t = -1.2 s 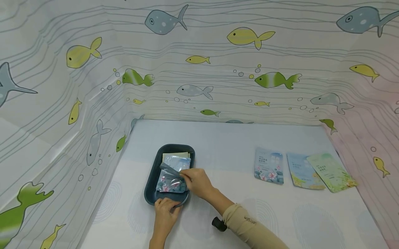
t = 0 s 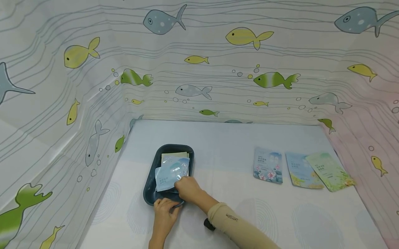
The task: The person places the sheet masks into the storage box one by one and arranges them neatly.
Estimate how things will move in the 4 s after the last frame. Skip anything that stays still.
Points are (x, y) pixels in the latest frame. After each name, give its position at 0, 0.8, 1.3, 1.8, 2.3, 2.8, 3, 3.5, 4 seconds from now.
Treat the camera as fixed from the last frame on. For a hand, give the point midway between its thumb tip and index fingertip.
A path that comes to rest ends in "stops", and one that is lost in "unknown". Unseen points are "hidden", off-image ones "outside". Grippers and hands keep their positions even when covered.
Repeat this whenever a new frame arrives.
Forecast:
right hand: (175, 190) (169, 188) (209, 164) (239, 165) (265, 168) (279, 176) (279, 177) (278, 179) (271, 176)

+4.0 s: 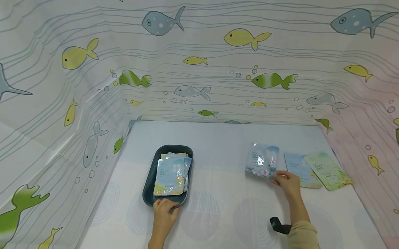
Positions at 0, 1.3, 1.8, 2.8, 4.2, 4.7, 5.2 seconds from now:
blue sheet mask packet with pink flowers: (262, 161) (208, 159) (183, 167) (168, 178) stops
right hand: (270, 176) (219, 171) (194, 177) (178, 178) (262, 168) (288, 172) (308, 176)

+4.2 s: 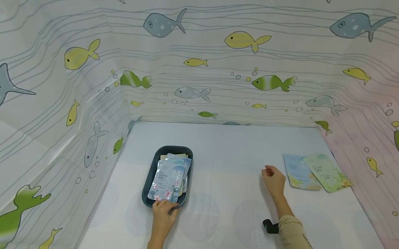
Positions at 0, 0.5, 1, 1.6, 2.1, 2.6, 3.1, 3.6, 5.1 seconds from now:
light blue sheet mask packet with yellow flowers: (300, 172) (300, 172) (300, 172) (300, 172) (294, 171) (286, 169) (256, 163) (232, 161) (173, 169)
right hand: (262, 169) (288, 174) (307, 178) (311, 184) unknown

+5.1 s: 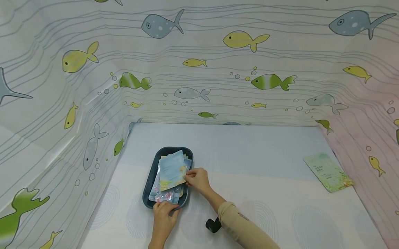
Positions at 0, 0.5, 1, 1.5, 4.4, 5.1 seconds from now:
green sheet mask packet: (328, 173) (328, 173) (328, 173) (328, 173) (311, 167) (278, 163)
right hand: (181, 177) (178, 180) (189, 175) (245, 166) (320, 182) (286, 178)

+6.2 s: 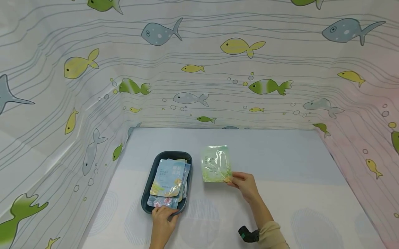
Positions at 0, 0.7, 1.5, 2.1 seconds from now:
green sheet mask packet: (217, 164) (179, 172) (169, 176) (169, 176)
right hand: (226, 178) (189, 181) (178, 187) (174, 185)

